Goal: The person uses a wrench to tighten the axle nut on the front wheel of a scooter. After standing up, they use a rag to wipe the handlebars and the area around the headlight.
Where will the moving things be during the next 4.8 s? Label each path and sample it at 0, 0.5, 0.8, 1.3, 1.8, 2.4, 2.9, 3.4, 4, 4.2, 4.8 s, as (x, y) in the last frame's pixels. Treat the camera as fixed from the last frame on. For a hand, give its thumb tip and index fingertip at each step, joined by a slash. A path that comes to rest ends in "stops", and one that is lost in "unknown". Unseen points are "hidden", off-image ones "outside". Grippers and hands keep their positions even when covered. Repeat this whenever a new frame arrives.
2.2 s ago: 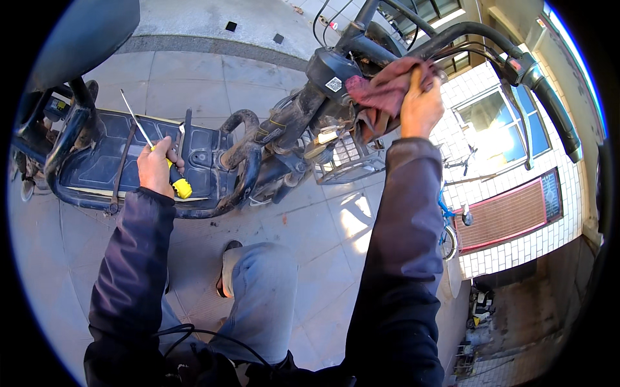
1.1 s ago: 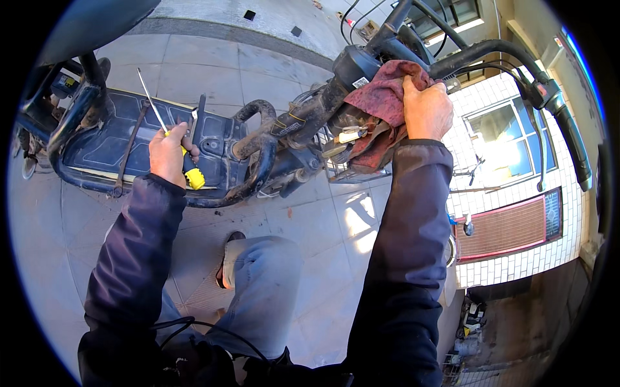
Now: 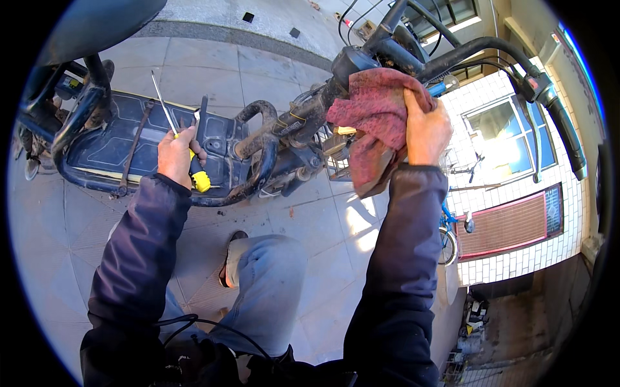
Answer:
dark red rag: (378, 118) (395, 139) (208, 113) (201, 133) stops
yellow-handled screwdriver: (177, 137) (177, 138) (157, 129) (183, 136) (311, 144) (451, 158) (438, 143) (438, 141) (438, 143) (440, 144) (436, 141)
left hand: (194, 127)/(193, 134) (188, 125)/(190, 134) (165, 112)/(173, 120) (187, 123)/(196, 133) (247, 134)/(262, 152) (244, 138)/(248, 158) (245, 143)/(247, 162) (244, 144)/(246, 162) (240, 143)/(243, 162) (238, 142)/(242, 161) (243, 149)/(244, 164)
right hand: (409, 92)/(429, 103) (418, 126)/(431, 127) (232, 92)/(254, 84) (209, 148)/(213, 140) (317, 177)/(325, 162) (453, 187)/(460, 183) (457, 171)/(462, 176) (454, 169)/(461, 175) (457, 169)/(461, 174) (461, 171)/(462, 175) (456, 172)/(462, 172)

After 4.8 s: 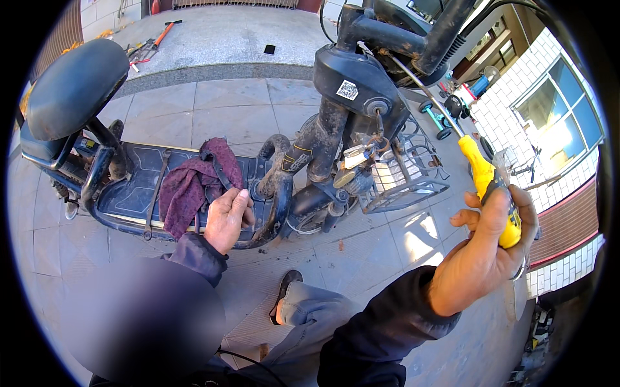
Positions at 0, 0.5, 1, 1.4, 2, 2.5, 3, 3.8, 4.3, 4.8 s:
left hand: (244, 192)/(249, 207) (253, 202)/(255, 209) (253, 204)/(254, 209) (252, 205)/(252, 211) (249, 205)/(249, 212) stops
right hand: (503, 192)/(515, 188) (479, 201)/(509, 196) (490, 197)/(514, 194) (498, 189)/(513, 194) (501, 188)/(511, 192) (514, 188)/(510, 190) (513, 188)/(512, 194) (508, 184)/(506, 192) (518, 190)/(511, 198) (472, 203)/(506, 188)

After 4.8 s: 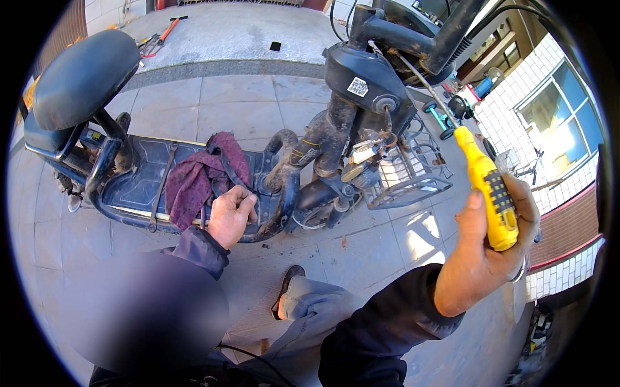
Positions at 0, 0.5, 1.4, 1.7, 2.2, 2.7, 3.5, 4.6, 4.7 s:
dark red rag: (202, 176) (202, 176) (203, 169) (201, 127) (355, 119) (370, 139) (365, 143) (336, 162) (329, 156)
yellow-handled screwdriver: (464, 136) (239, 156) (160, 159) (163, 158) (186, 161) (189, 162) (198, 164) (204, 167) (206, 166)
left hand: (252, 197)/(253, 204) (204, 169)/(266, 180) (158, 158)/(169, 171) (164, 157)/(174, 170) (186, 160)/(196, 171) (187, 161)/(200, 172) (197, 163)/(208, 175) (205, 166)/(216, 177) (204, 166)/(216, 176)
right hand: (475, 195)/(507, 181) (256, 200)/(279, 166) (217, 154)/(224, 150) (258, 127)/(254, 121) (389, 72)/(411, 64) (392, 87)/(391, 57) (402, 78)/(408, 44) (371, 76)/(362, 64) (354, 77)/(348, 61)

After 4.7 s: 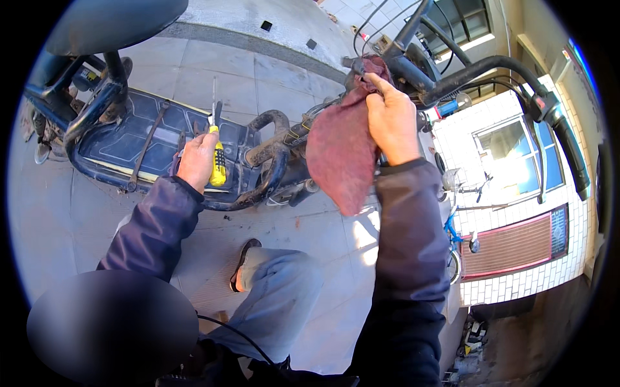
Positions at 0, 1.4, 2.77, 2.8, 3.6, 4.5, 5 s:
dark red rag: (342, 148) (332, 114) (371, 143) (369, 149) (154, 128) stops
yellow-handled screwdriver: (214, 132) (210, 129) (204, 124) (202, 124) (180, 113) (455, 191) (433, 159)
left hand: (215, 132)/(220, 144) (212, 126)/(218, 140) (205, 126)/(212, 137) (201, 125)/(208, 136) (180, 115)/(194, 122) (256, 163)/(259, 169) (247, 163)/(250, 169)
right hand: (373, 95)/(370, 79) (360, 66)/(368, 70) (435, 135)/(443, 130) (429, 133)/(434, 128) (197, 148)/(201, 137) (483, 238)/(468, 227) (444, 193)/(453, 187)

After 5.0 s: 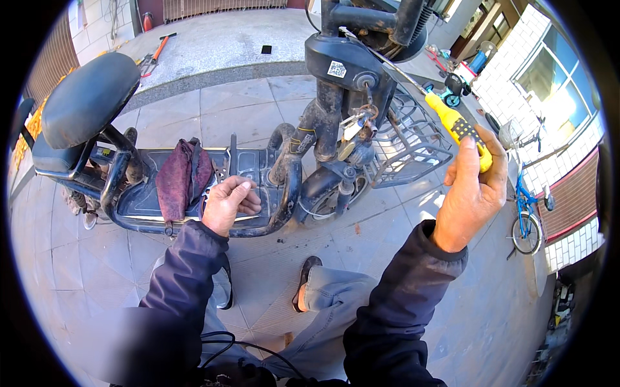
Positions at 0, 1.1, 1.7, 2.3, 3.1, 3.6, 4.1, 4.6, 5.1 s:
yellow-handled screwdriver: (434, 102) (445, 95) (444, 93) (441, 91) (437, 93) (438, 92) (430, 93) (440, 102) (437, 100)
right hand: (468, 142)/(478, 129) (480, 149)/(496, 136) (482, 136)/(481, 136) (474, 128)/(494, 127) (465, 129)/(482, 125) (465, 122)/(481, 121) (457, 123)/(471, 129) (474, 125)/(480, 136) (468, 128)/(482, 134)

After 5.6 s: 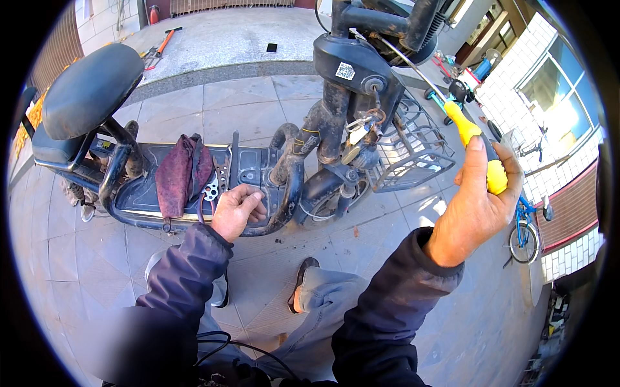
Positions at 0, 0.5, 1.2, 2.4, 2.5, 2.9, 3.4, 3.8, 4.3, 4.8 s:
right hand: (480, 139)/(493, 146) (487, 143)/(500, 144) (493, 136)/(501, 136) (481, 137)/(508, 131) (473, 143)/(499, 139) (466, 154)/(500, 134) (486, 146)/(487, 154) (478, 147)/(500, 139) (479, 148)/(494, 139) (485, 175)/(526, 154)

